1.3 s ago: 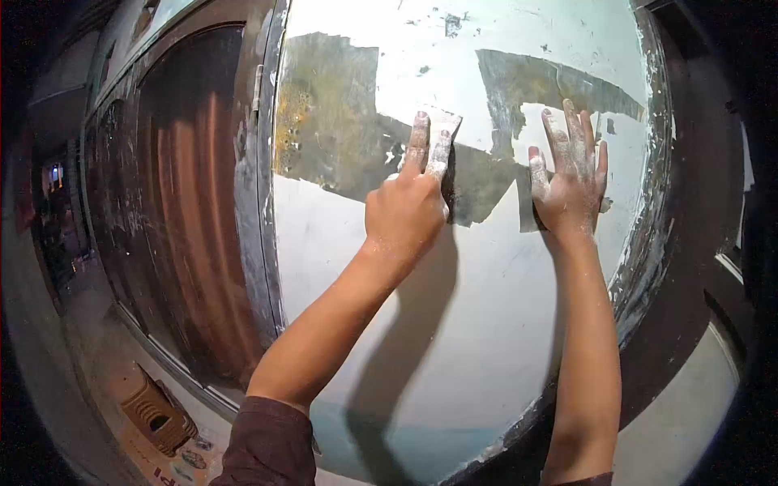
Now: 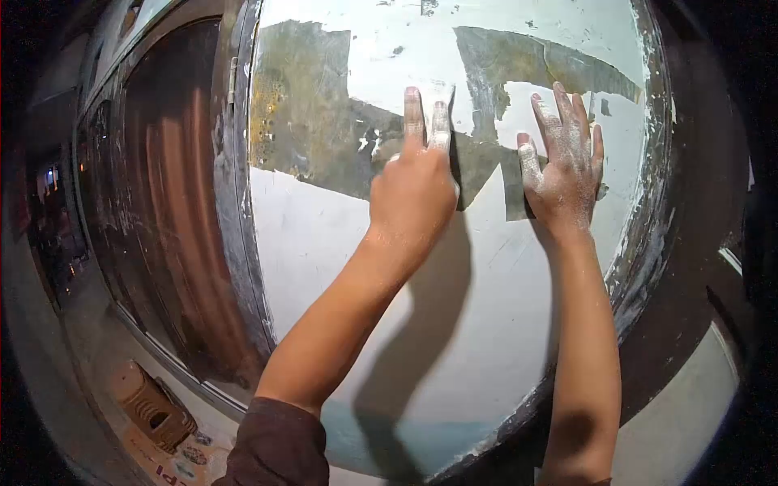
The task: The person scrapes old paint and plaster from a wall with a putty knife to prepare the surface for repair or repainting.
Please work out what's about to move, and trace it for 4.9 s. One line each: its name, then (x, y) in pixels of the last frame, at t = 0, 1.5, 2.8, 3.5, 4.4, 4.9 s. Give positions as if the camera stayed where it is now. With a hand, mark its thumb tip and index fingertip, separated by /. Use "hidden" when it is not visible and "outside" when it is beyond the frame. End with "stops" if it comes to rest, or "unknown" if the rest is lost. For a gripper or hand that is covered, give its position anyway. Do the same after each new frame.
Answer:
metal putty knife with yellow handle: (429, 122) (465, 95) (440, 102) (432, 64) (428, 60) (424, 85)
left hand: (428, 171)/(432, 138) (332, 79)/(331, 47) (324, 105)/(324, 66) (322, 107)/(324, 69) (311, 110)/(314, 74) (313, 103)/(317, 69)
right hand: (527, 137)/(535, 98) (479, 143)/(476, 97) (441, 146)/(442, 102) (434, 91)/(441, 66) (430, 88)/(442, 60) (421, 111)/(437, 93)

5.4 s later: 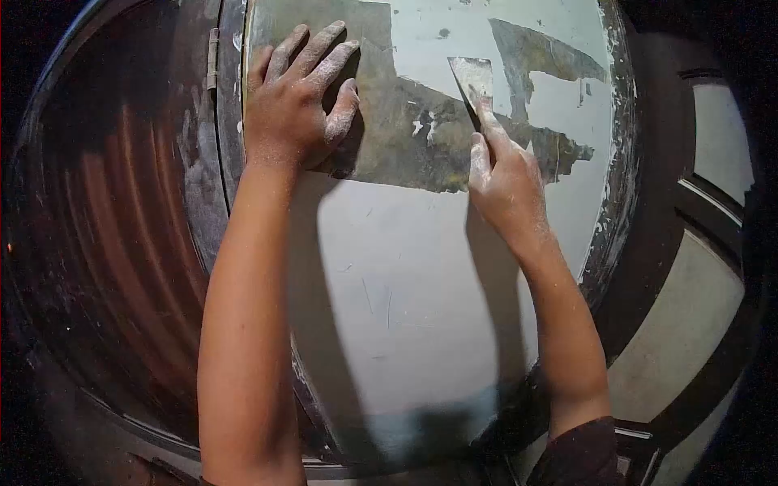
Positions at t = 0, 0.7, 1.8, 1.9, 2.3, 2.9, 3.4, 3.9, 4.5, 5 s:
metal putty knife with yellow handle: (477, 95) (485, 47) (478, 99) (472, 77) (456, 78) (443, 57) (440, 98) (443, 101) (443, 95) (441, 115)
right hand: (482, 137)/(479, 96) (495, 76)/(492, 50) (484, 129)/(481, 96) (481, 108)/(476, 78) (461, 118)/(461, 86) (452, 91)/(446, 63) (449, 140)/(443, 105) (447, 145)/(446, 112) (448, 139)/(446, 105) (443, 155)/(443, 118)

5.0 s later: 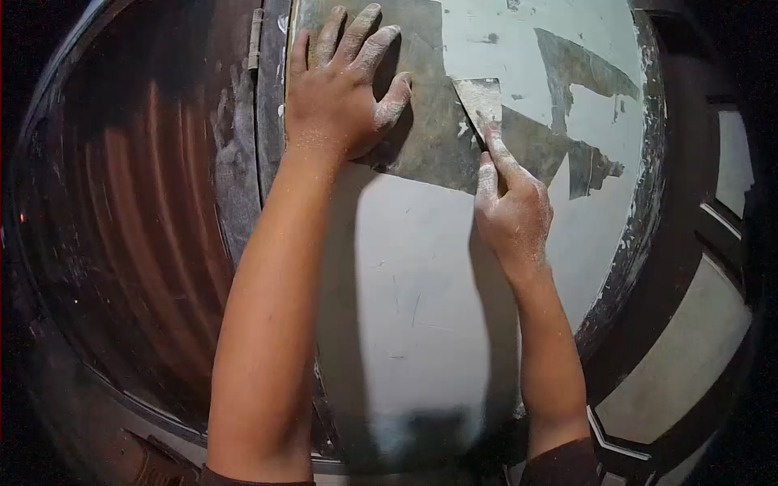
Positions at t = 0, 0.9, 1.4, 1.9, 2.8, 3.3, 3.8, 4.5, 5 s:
metal putty knife with yellow handle: (486, 119) (486, 87) (497, 80) (503, 103) (529, 138) (532, 124) (533, 93) (536, 133) (536, 124)
left hand: (400, 80)/(382, 29) (400, 77)/(389, 30) (419, 89)/(399, 24) (417, 87)/(398, 24) (411, 81)/(401, 27) (405, 79)/(397, 26) (396, 81)/(384, 31) (398, 80)/(382, 32) (407, 88)/(383, 30)
right hand: (486, 159)/(487, 122) (491, 128)/(491, 96) (505, 125)/(505, 90) (506, 143)/(505, 110) (530, 176)/(533, 144) (530, 164)/(534, 127) (538, 128)/(536, 97) (536, 174)/(535, 143) (538, 168)/(540, 128)

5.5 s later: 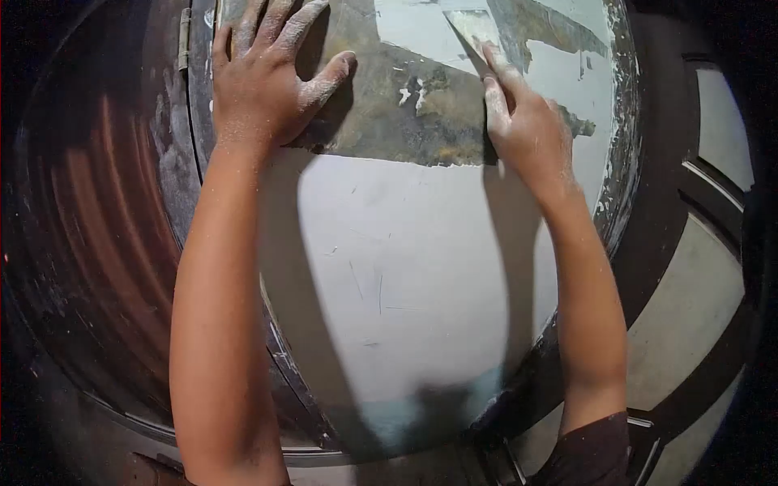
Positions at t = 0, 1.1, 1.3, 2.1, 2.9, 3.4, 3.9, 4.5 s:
metal putty knife with yellow handle: (481, 44) (507, 117) (509, 76) (504, 100) (490, 88) (489, 73) (487, 101) (482, 72)
left hand: (338, 58)/(308, 4) (338, 68)/(323, 9) (336, 69)/(323, 9) unknown
right hand: (493, 86)/(488, 49) (513, 163)/(510, 121) (518, 118)/(512, 91) (507, 147)/(506, 101) (492, 131)/(489, 94) (488, 115)/(488, 81) (486, 151)/(485, 108) (482, 116)/(481, 77)

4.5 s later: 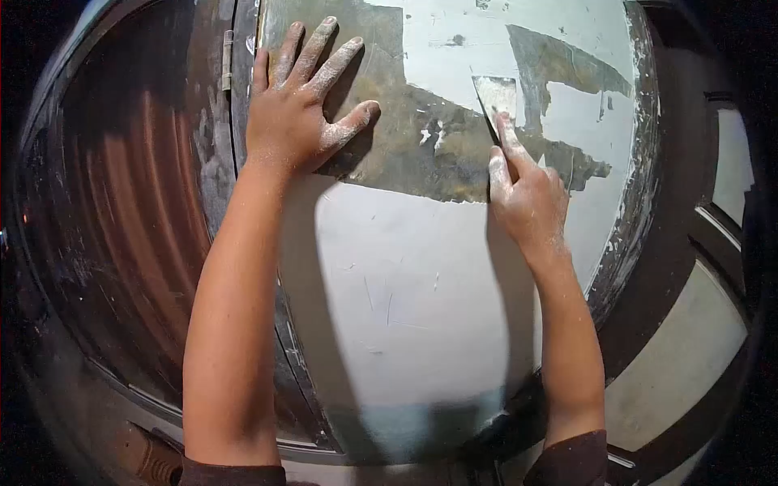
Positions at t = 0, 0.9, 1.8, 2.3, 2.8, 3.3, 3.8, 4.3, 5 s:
metal putty knife with yellow handle: (501, 114) (490, 113) (491, 130) (483, 103) (484, 99) (484, 101) (479, 97) (453, 86) (444, 95)
right hand: (497, 157)/(500, 118) (488, 153)/(490, 116) (493, 174)/(490, 134) (506, 148)/(483, 109) (530, 142)/(512, 116) (522, 144)/(499, 116) (522, 138)/(490, 99) (470, 135)/(460, 93) (446, 154)/(454, 96)

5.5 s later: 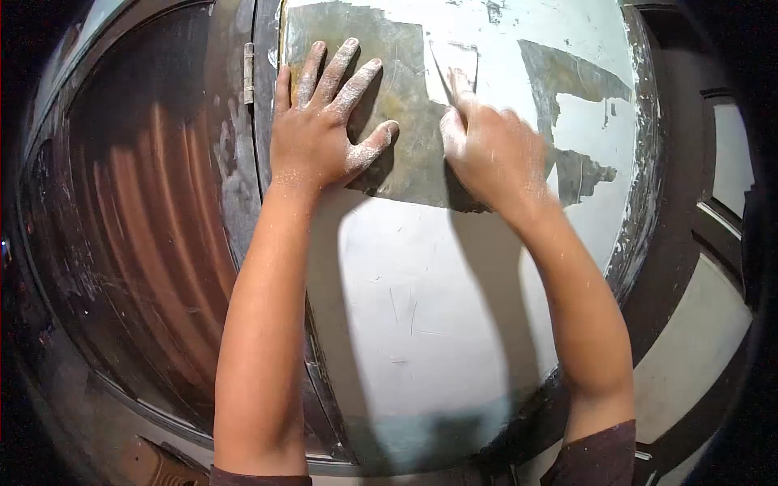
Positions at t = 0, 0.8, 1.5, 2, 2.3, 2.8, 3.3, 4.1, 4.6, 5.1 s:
metal putty knife with yellow handle: (458, 78) (461, 116) (461, 138) (464, 121) (467, 142) (505, 120) (516, 107) (530, 143) (541, 151) (529, 118)
left hand: (391, 123)/(379, 64) (388, 122)/(377, 62) (390, 122)/(379, 63) (387, 123)/(379, 63) (388, 123)/(379, 64) (390, 119)/(381, 58) (397, 106)/(386, 45) unknown
right hand: (456, 118)/(461, 91) (455, 162)/(461, 116) (460, 185)/(459, 141) (460, 165)/(465, 122) (463, 188)/(466, 145) (501, 162)/(503, 121) (515, 150)/(515, 111) (537, 191)/(530, 157) (543, 193)/(541, 148) (532, 165)/(531, 118)

